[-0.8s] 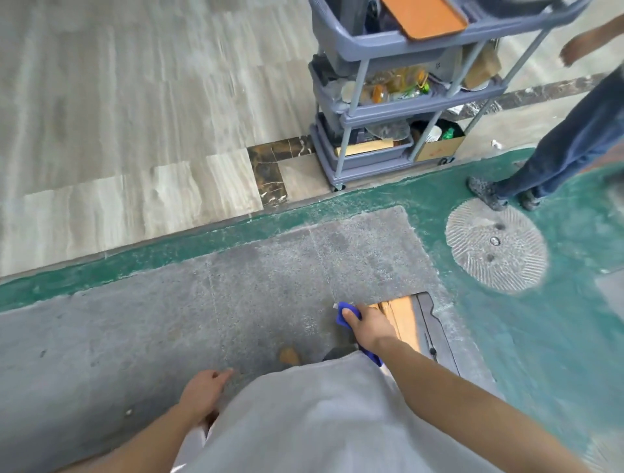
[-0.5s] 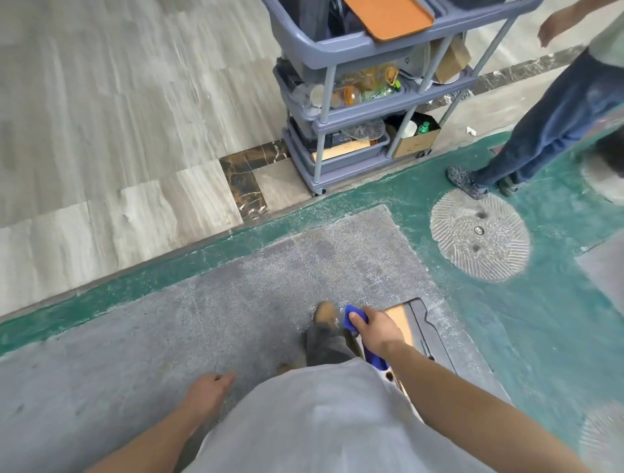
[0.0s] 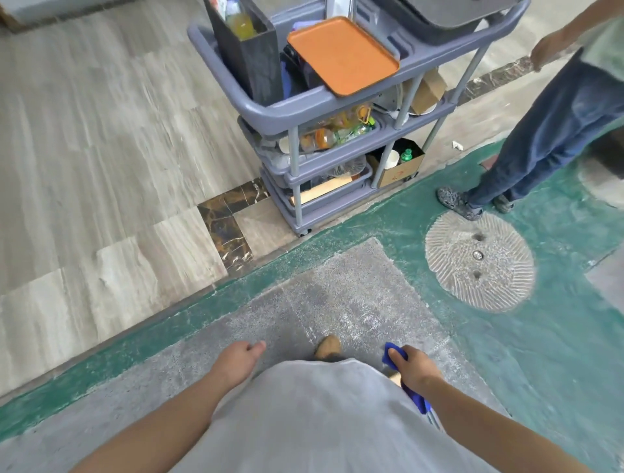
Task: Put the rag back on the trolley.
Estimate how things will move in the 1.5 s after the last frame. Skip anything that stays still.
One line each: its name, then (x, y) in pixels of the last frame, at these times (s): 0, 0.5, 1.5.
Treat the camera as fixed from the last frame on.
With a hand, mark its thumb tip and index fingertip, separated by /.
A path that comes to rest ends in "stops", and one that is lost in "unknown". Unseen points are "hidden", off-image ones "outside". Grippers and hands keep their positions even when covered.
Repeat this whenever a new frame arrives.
blue rag: (402, 373) (390, 283) (346, 36)
left hand: (263, 341)/(252, 363) (274, 267)/(265, 282) (319, 83)/(306, 86)
right hand: (392, 351)/(400, 367) (378, 262)/(384, 273) (349, 31)/(346, 42)

